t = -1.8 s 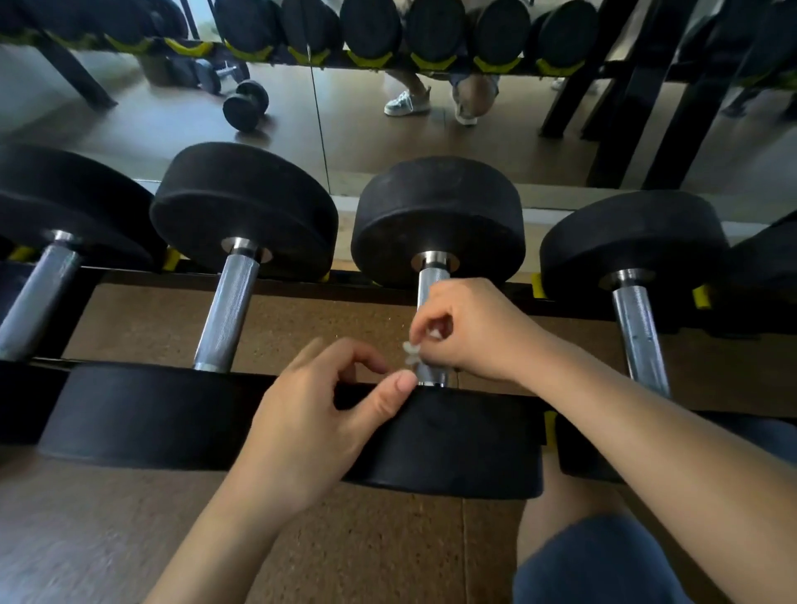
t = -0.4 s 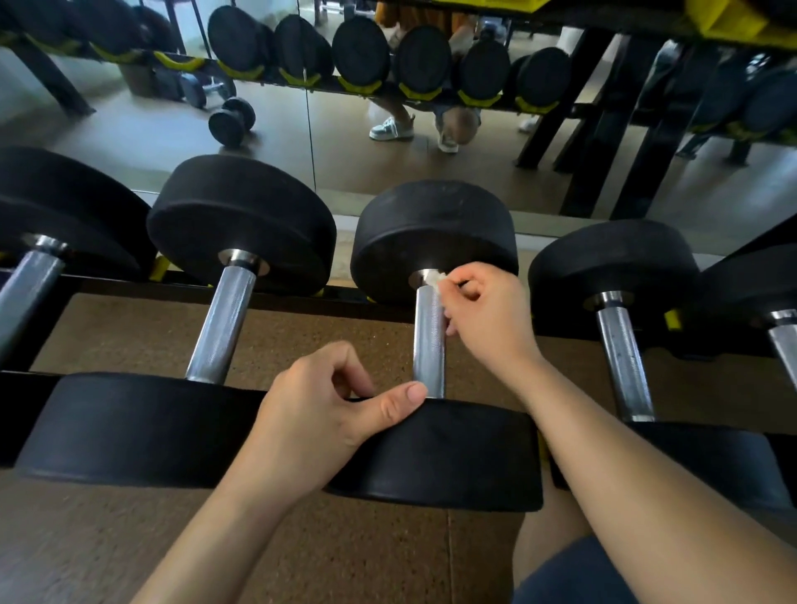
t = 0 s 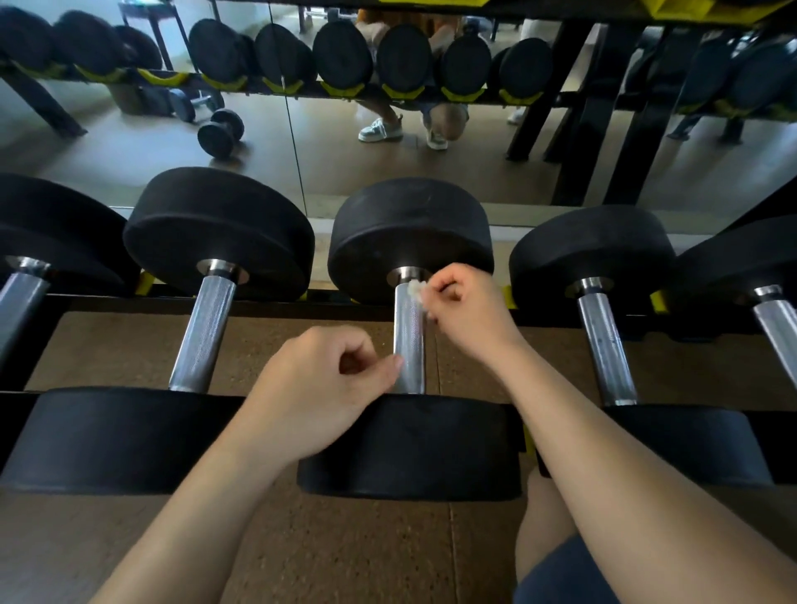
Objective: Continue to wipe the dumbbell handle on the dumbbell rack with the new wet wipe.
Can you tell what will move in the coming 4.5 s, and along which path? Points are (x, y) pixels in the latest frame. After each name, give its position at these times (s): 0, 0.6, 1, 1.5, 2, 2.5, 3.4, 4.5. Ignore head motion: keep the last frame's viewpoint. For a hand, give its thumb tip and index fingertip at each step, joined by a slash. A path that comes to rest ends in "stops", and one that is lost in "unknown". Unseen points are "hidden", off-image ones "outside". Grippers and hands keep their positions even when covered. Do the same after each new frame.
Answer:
white wet wipe: (418, 291) (410, 339) (409, 348) (408, 360) (411, 284) (411, 274) (407, 278) (425, 347)
left hand: (411, 352)/(377, 388) (403, 349)/(391, 379) (406, 372)/(410, 352) (416, 363)/(406, 356) (417, 293)/(416, 282) (413, 268)/(396, 298) (414, 300)/(414, 302) (406, 341)/(422, 316)
right hand: (416, 288)/(418, 295) (407, 339)/(417, 336) (396, 373)/(405, 371) (412, 360)/(412, 350) (425, 272)/(414, 264) (426, 273)/(413, 261) (410, 278)/(400, 276) (415, 347)/(425, 345)

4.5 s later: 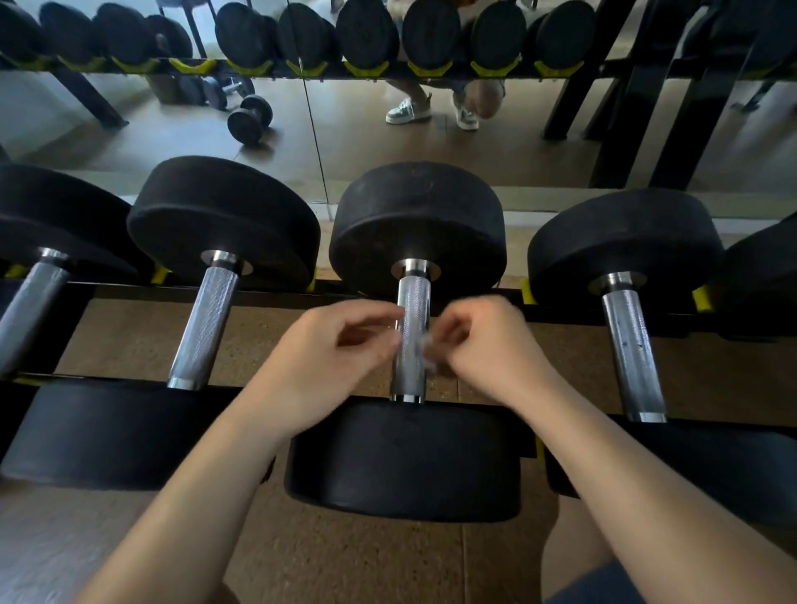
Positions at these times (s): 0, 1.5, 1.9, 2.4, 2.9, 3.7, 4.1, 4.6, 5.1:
white wet wipe: (426, 346) (401, 314) (394, 275) (411, 271) (412, 285) (356, 334) (331, 323) (389, 303) (173, 334)
left hand: (401, 340)/(419, 315) (401, 318)/(402, 322) (385, 281)/(389, 297) (396, 270)/(394, 282) (405, 265)/(406, 282) (355, 277)/(362, 300) (338, 272)/(349, 304) (348, 337)/(365, 335) (215, 341)/(236, 312)
right hand: (415, 346)/(426, 344) (405, 329)/(386, 315) (420, 287)/(404, 259) (435, 274)/(425, 261) (416, 287)/(413, 286) (363, 339)/(348, 309) (347, 308)/(331, 302) (394, 251)/(384, 250) (175, 344)/(168, 298)

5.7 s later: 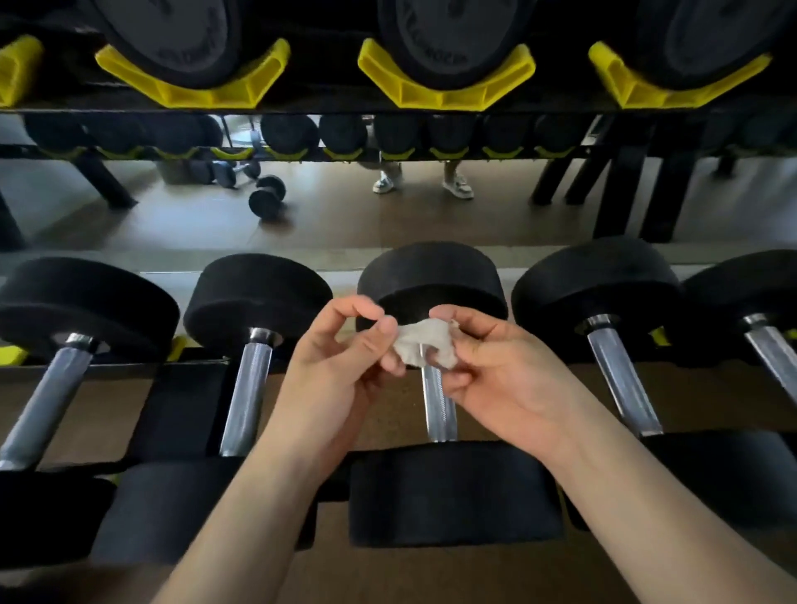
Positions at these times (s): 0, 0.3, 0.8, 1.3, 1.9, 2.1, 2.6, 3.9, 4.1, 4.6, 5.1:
white wet wipe: (425, 344) (419, 334) (415, 328) (438, 369) (429, 398) (429, 341) (445, 336) (461, 380) (461, 394) (462, 410) (463, 428)
left hand: (391, 326)/(389, 320) (412, 337)/(429, 328) (425, 332)/(425, 338) (439, 382)/(441, 366) (420, 375)/(427, 359) (422, 360)/(431, 346) (442, 341)/(431, 344) (461, 370)/(457, 376) (467, 376)/(464, 386) (472, 425)/(466, 431) (468, 421)/(468, 416)
right hand: (437, 342)/(422, 317) (425, 331)/(410, 319) (424, 327)/(410, 320) (430, 373)/(421, 362) (422, 398)/(430, 401) (427, 331)/(436, 341) (447, 334)/(441, 326) (515, 417)/(482, 437) (518, 417)/(490, 444) (504, 414)/(487, 412) (487, 417)/(478, 389)

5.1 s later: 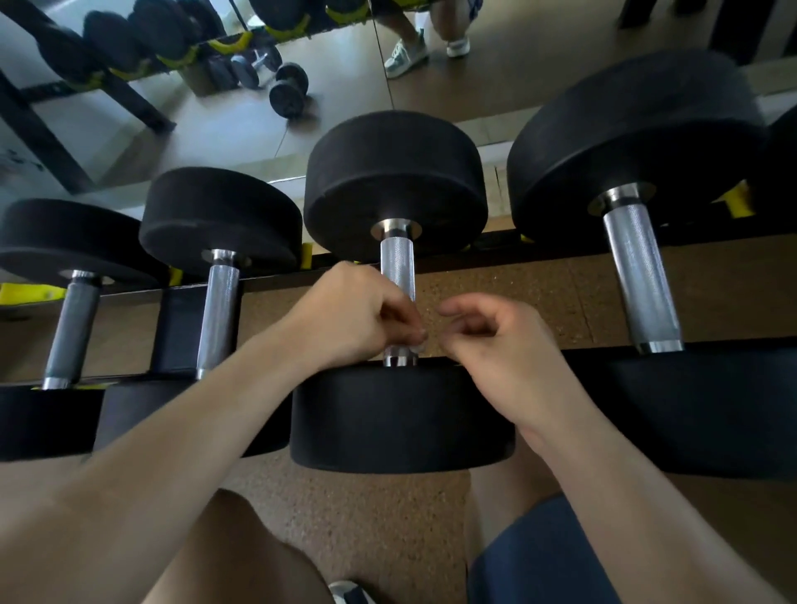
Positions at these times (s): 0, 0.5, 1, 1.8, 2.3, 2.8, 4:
white wet wipe: (418, 345) (397, 332) (367, 341) (369, 345) (366, 348) (364, 319) (379, 233)
left hand: (424, 337)/(425, 332) (343, 331)/(369, 316) (333, 397)/(302, 373) (307, 413)/(305, 369) (296, 414)/(304, 365) (293, 375)/(302, 379) (374, 236)/(375, 235)
right hand: (438, 334)/(429, 303) (398, 340)/(412, 332) (362, 349)/(370, 347) (380, 350)/(383, 356) (374, 338)/(373, 350) (360, 321)/(345, 317) (387, 239)/(385, 236)

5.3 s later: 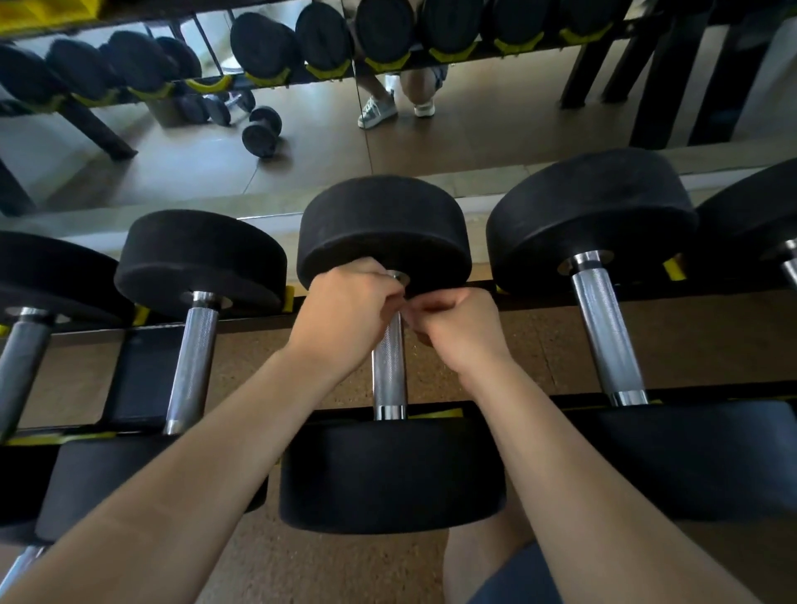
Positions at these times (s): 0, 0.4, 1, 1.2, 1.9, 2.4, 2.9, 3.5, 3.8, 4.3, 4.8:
white wet wipe: (403, 303) (396, 315) (380, 292) (379, 295) (413, 370) (419, 347) (415, 325) (379, 323) (377, 325) (368, 382) (363, 353)
left hand: (395, 301)/(399, 302) (389, 306)/(392, 310) (377, 295)/(373, 301) (366, 283)/(370, 283) (435, 340)/(422, 350) (429, 340)/(424, 345) (418, 323)/(416, 331) (375, 321)/(369, 325) (367, 323)/(368, 326) (352, 387)/(370, 383) (360, 381)/(367, 362)
right hand: (400, 311)/(397, 304) (396, 318)/(395, 311) (396, 285)/(380, 289) (390, 293)/(382, 291) (424, 449)/(408, 397) (440, 428)/(421, 395) (449, 413)/(435, 393) (388, 315)/(384, 310) (380, 320)/(379, 326) (367, 387)/(364, 380) (369, 344)/(369, 359)

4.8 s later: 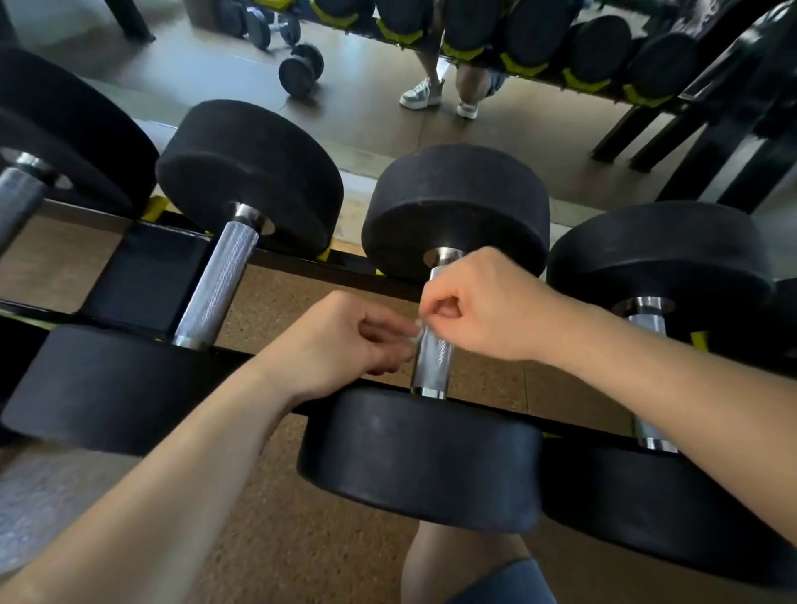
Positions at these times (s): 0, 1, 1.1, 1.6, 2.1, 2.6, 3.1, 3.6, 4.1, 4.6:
white wet wipe: (421, 328) (417, 369) (433, 343) (417, 355) (427, 265) (464, 304) (459, 306) (454, 308) (448, 302) (437, 305)
left hand: (410, 356)/(422, 338) (414, 372)/(407, 367) (412, 367)/(408, 360) (406, 348)/(410, 354) (424, 299)/(436, 286) (435, 291)/(443, 272) (437, 291)/(443, 272) (432, 307)/(440, 277) (430, 338)/(441, 282) (431, 337)/(440, 282)
right hand: (429, 320)/(426, 335) (412, 355)/(419, 356) (398, 365)/(423, 348) (407, 344)/(419, 357) (446, 280)/(438, 278) (460, 308)/(453, 307) (453, 382)/(449, 387) (441, 316)/(448, 307) (440, 296)/(443, 300) (434, 296)/(435, 306)

